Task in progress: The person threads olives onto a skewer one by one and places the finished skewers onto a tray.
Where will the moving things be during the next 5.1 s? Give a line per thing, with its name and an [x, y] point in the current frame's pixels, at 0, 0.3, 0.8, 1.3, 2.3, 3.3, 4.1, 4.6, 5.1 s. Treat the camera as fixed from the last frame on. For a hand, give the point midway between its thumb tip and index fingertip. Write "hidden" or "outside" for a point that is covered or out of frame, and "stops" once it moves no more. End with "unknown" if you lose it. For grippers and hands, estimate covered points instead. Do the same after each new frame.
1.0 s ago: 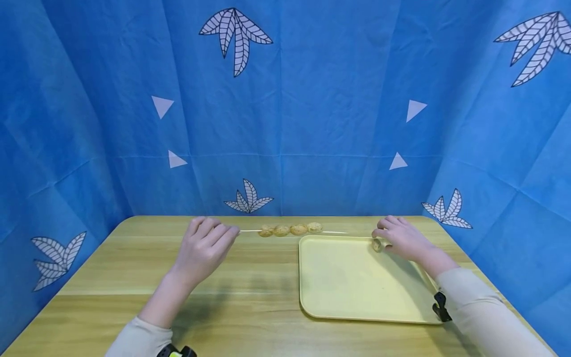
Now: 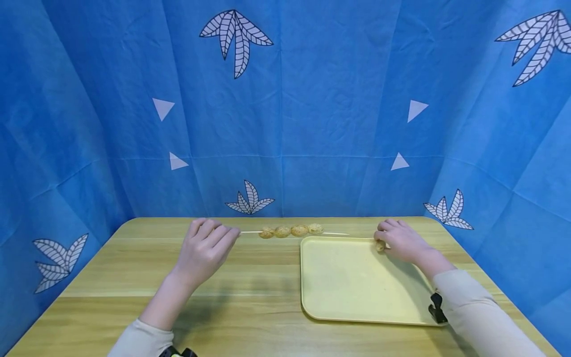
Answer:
wooden skewer with olives: [291, 231] [291, 232] [291, 232] [293, 233] [298, 237] [302, 239] [305, 242] [307, 245] [308, 246]
yellow-brown olive: [380, 246] [382, 244] [381, 245] [380, 240] [374, 243] [367, 246] [362, 250] [357, 251] [356, 252]
left hand: [241, 231] [242, 231] [241, 231] [243, 232] [247, 235] [251, 237] [254, 238] [256, 240] [259, 242]
right hand: [380, 245] [382, 247] [382, 247] [379, 242] [376, 245] [371, 248] [364, 249] [361, 252] [360, 253]

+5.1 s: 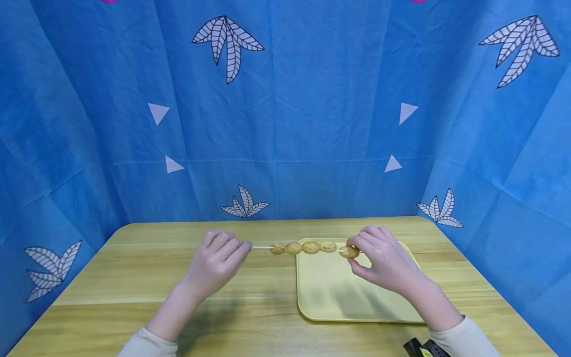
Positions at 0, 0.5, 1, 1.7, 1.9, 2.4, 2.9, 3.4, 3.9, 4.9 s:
yellow-brown olive: [349, 252] [347, 253] [346, 254] [346, 255] [346, 255] [344, 255] [343, 254] [341, 251] [333, 241] [332, 242]
right hand: [353, 253] [351, 253] [349, 255] [348, 255] [348, 255] [347, 255] [346, 255] [344, 252] [349, 239] [402, 249]

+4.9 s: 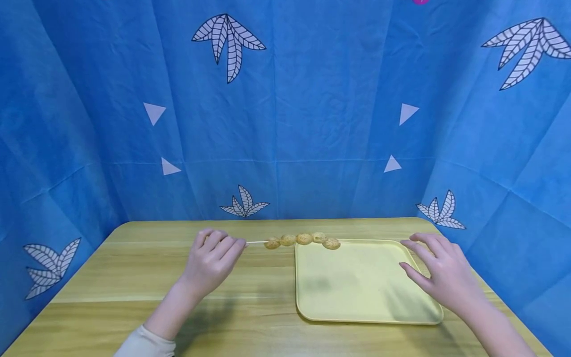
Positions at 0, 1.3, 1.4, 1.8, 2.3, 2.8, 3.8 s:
wooden skewer with olives: [296, 240] [307, 237] [309, 234] [319, 231] [333, 229] [349, 233] [367, 245]
yellow-brown olive: [331, 244] [340, 241] [342, 239] [351, 237] [367, 236] [381, 242] [393, 257]
left hand: [247, 241] [259, 238] [262, 236] [273, 231] [288, 229] [303, 231] [327, 238]
right hand: [401, 252] [414, 290] [415, 292] [416, 296] stops

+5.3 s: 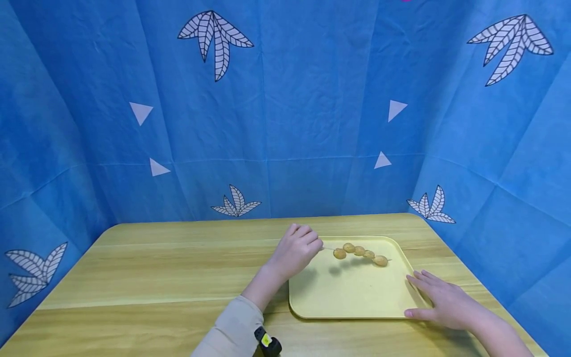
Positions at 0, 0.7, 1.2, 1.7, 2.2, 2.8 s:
wooden skewer with olives: [354, 251] [354, 256] [352, 258] [350, 261] stops
left hand: [323, 245] [321, 250] [318, 253] [314, 259] [313, 263] [311, 264]

